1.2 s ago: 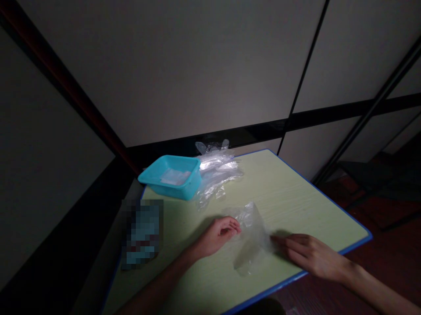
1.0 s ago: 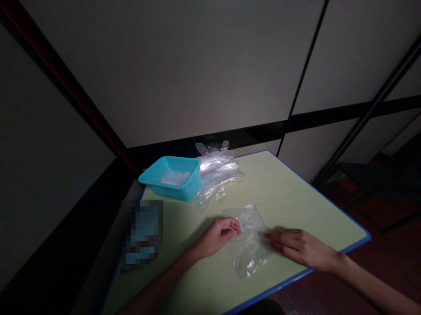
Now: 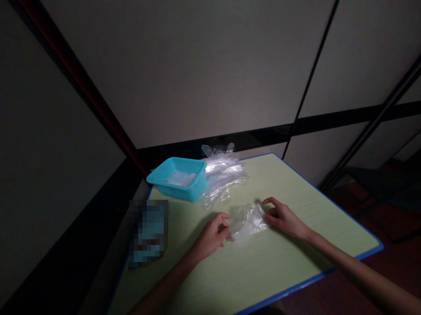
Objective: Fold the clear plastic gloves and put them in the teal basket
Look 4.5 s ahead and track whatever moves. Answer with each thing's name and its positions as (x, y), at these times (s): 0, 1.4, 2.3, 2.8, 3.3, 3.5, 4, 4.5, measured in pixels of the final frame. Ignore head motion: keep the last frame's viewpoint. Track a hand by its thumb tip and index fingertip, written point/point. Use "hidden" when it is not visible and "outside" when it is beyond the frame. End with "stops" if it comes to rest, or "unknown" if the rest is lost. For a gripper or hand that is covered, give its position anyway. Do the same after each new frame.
clear plastic glove: (249, 221) (250, 225) (253, 223) (246, 226) (248, 240) (251, 242) (249, 237) (245, 231)
left hand: (229, 231)/(230, 222) (236, 230)/(231, 211) (270, 237)/(253, 209) (249, 241)/(239, 213) (225, 226)/(222, 204) (239, 248)/(241, 227) (255, 280)/(252, 247) (240, 243)/(243, 249)
right hand: (265, 216)/(262, 207) (268, 216)/(263, 207) (257, 226)/(249, 209) (257, 226)/(251, 207) (274, 246)/(263, 232) (277, 255)/(273, 256) (271, 255)/(263, 257) (255, 223)/(254, 226)

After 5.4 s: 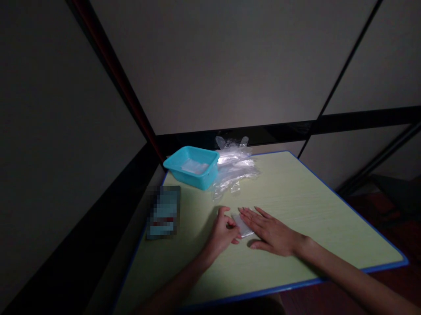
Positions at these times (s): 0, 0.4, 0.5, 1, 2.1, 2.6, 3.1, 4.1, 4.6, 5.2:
clear plastic glove: (242, 226) (247, 224) (248, 223) (246, 212) (188, 164) (192, 170) (193, 167) stops
clear plastic glove: hidden hidden hidden hidden hidden hidden hidden (235, 164) (252, 217) (257, 225)
left hand: (238, 227)/(230, 211) (243, 242)/(250, 229) (244, 243)/(249, 229) (237, 214)/(238, 223) unknown
right hand: (251, 249)/(239, 217) (257, 235)/(247, 225) (258, 230)/(252, 228) (253, 206)/(253, 203) (196, 158)/(189, 161) (203, 175)/(196, 171) (201, 155)/(203, 156) (239, 147)/(236, 149) (264, 217)/(256, 205) (266, 205)/(267, 199)

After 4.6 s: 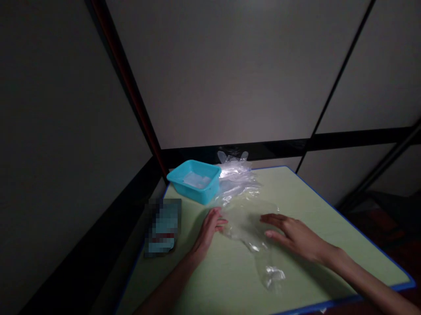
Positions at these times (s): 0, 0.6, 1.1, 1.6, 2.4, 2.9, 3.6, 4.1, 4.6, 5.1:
clear plastic glove: (255, 233) (261, 242) (247, 213) (254, 194) (258, 258) (258, 259) (257, 251) (257, 247) (261, 253) (259, 255)
left hand: (220, 210)/(221, 212) (231, 226)/(229, 219) (222, 194)/(222, 195) (228, 174)/(226, 175) (255, 266)/(262, 255) (266, 270)/(265, 235) (246, 215)/(248, 216) (236, 209)/(239, 213) (245, 248)/(245, 239) (262, 246)/(259, 222)
right hand: (267, 233)/(259, 221) (268, 220)/(269, 215) (274, 210)/(274, 195) (292, 195)/(293, 195) (280, 236)/(277, 238) (278, 217)/(275, 207) (272, 217)/(272, 209) (276, 218)/(274, 217) (290, 229)/(276, 226) (263, 233)/(255, 217)

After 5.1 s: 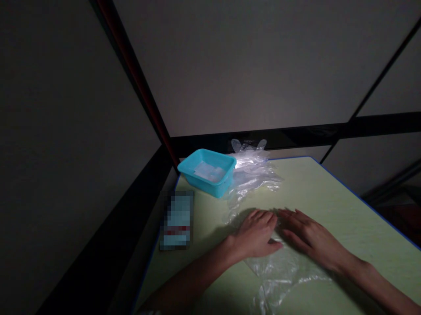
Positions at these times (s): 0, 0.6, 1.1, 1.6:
clear plastic glove: (280, 256) (277, 250) (268, 251) (263, 252)
left hand: (284, 247)/(279, 221) (279, 259)/(271, 220) (254, 251)/(259, 223) (235, 289)/(236, 280)
right hand: (285, 232)/(275, 214) (286, 250)/(281, 218) (277, 249)/(269, 219) (277, 249)/(269, 220)

